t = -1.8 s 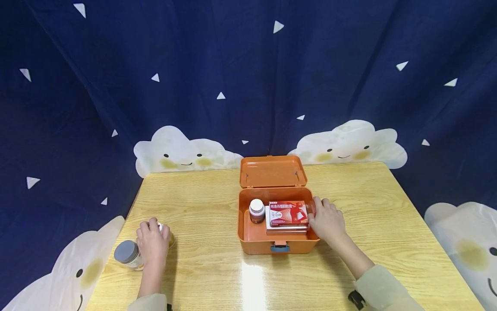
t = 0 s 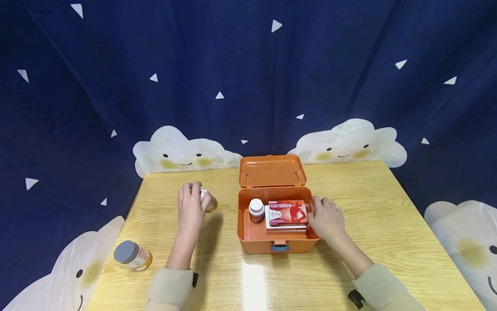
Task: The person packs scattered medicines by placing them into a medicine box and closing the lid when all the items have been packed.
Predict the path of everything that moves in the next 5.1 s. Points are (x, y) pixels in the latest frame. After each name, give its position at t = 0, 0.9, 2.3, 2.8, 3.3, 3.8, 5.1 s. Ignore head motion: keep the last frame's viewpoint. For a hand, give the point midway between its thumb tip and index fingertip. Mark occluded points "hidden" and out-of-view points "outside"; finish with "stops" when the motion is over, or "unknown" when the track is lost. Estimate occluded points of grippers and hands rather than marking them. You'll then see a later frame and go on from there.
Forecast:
small pill bottle with white cap: (207, 200) (242, 193) (255, 217) hidden hidden hidden hidden
left hand: (207, 189) (242, 181) (263, 211) (264, 215) stops

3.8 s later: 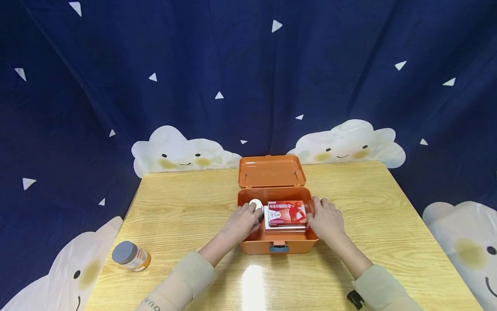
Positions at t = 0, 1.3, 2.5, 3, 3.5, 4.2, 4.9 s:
left hand: (261, 217) (262, 218) (210, 204) (170, 213) (144, 225) (131, 238) (128, 246)

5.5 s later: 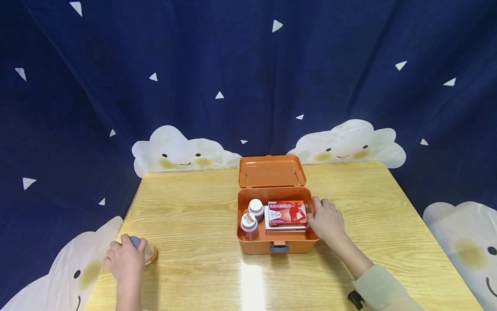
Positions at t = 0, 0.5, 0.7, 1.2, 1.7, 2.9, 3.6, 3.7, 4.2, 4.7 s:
amber pill bottle with gray cap: (141, 249) (164, 231) (172, 224) (189, 207) (207, 193) (259, 196) (268, 220) (268, 222) (266, 226) (266, 228)
left hand: (137, 240) (161, 221) (171, 213) (190, 196) (208, 182) (266, 189) (278, 214) (278, 216) (276, 224) (276, 229)

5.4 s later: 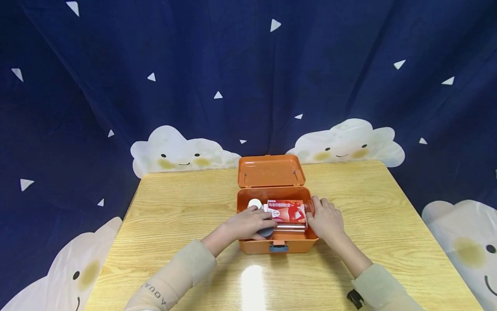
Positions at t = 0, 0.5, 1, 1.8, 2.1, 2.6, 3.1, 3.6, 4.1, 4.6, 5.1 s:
orange medicine box lid: (271, 171) (271, 171) (271, 171) (271, 171) (271, 171) (271, 171) (271, 171) (272, 171) (271, 171) (271, 166) (270, 161)
left hand: (275, 233) (272, 233) (270, 232) (263, 195) (245, 174) (239, 165) (241, 170) (246, 174) (247, 176) unknown

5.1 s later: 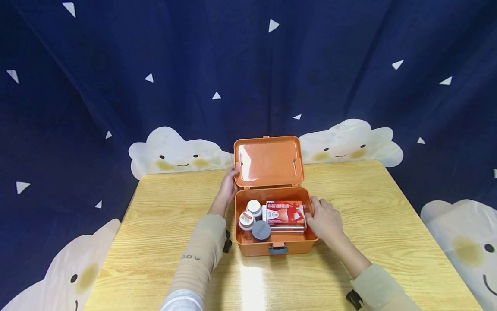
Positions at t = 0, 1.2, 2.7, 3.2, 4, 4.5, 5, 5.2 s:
orange medicine box lid: (269, 162) (270, 160) (274, 172) (273, 175) (273, 180) (275, 192) (276, 203) (276, 206)
left hand: (241, 167) (239, 166) (239, 175) (240, 178) (239, 175) (246, 188) (249, 202) (250, 206)
right hand: (311, 205) (311, 205) (328, 162) (314, 161) (314, 170) (312, 183) (312, 200) (312, 205)

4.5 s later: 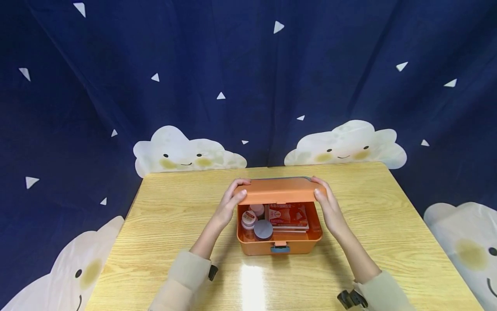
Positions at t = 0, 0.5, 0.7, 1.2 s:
orange medicine box lid: (278, 191) (279, 201) (279, 205) (279, 211)
left hand: (249, 187) (252, 201) (253, 205) (255, 216)
right hand: (315, 183) (315, 200) (315, 205) (313, 216)

